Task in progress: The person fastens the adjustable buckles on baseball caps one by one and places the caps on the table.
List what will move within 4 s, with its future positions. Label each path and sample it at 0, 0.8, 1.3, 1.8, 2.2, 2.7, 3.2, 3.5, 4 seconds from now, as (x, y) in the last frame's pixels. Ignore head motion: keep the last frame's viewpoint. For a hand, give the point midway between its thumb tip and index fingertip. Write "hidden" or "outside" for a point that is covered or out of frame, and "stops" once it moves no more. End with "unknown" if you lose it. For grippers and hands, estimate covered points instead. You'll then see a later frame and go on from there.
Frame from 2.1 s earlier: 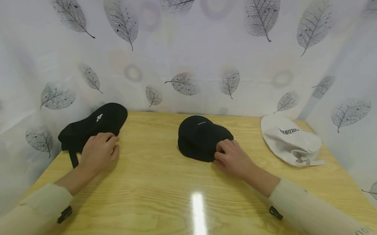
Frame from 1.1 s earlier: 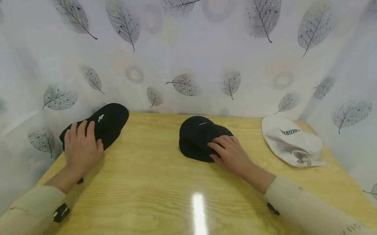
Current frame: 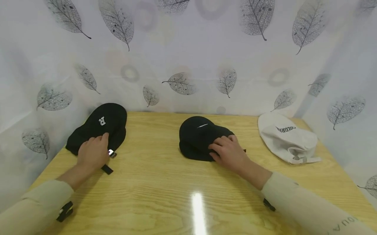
black baseball cap with white R logo: (100, 130) (111, 130) (117, 130) (117, 129) (117, 129) (118, 130) (124, 131) (127, 131) (130, 130)
navy baseball cap with thin white logo: (206, 138) (212, 138) (217, 137) (226, 137) (233, 136) (240, 136) (249, 136) (257, 136) (259, 137)
left hand: (104, 142) (116, 141) (123, 142) (116, 140) (115, 139) (118, 140) (124, 141) (127, 142) (129, 142)
right hand: (210, 152) (216, 152) (223, 151) (231, 149) (238, 149) (246, 150) (254, 149) (259, 149) (259, 146)

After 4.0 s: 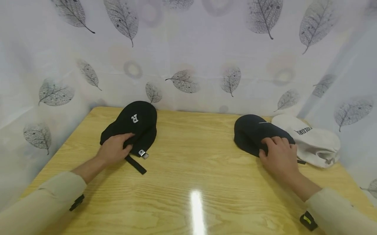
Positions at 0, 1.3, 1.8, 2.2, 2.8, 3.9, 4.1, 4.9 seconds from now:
black baseball cap with white R logo: (132, 128) (146, 128) (151, 129) (155, 129) (159, 130) (174, 131) (178, 132) (189, 136)
left hand: (132, 139) (150, 140) (156, 143) (160, 143) (164, 143) (178, 146) (183, 147) (198, 152)
right hand: (262, 147) (235, 149) (233, 151) (230, 152) (224, 154) (215, 157) (213, 159) (214, 160)

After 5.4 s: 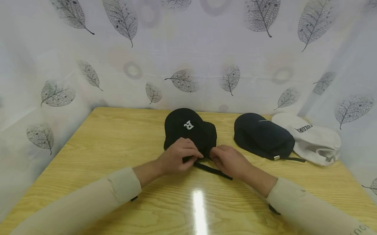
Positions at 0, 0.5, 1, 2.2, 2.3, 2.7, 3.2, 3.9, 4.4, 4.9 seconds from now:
left hand: (199, 158) (200, 168) (200, 165) (191, 155) (189, 158) (186, 167) (190, 169) (187, 170) (188, 169) (189, 165)
right hand: (212, 159) (211, 158) (212, 159) (209, 159) (208, 160) (206, 163) (205, 164) (205, 162) stops

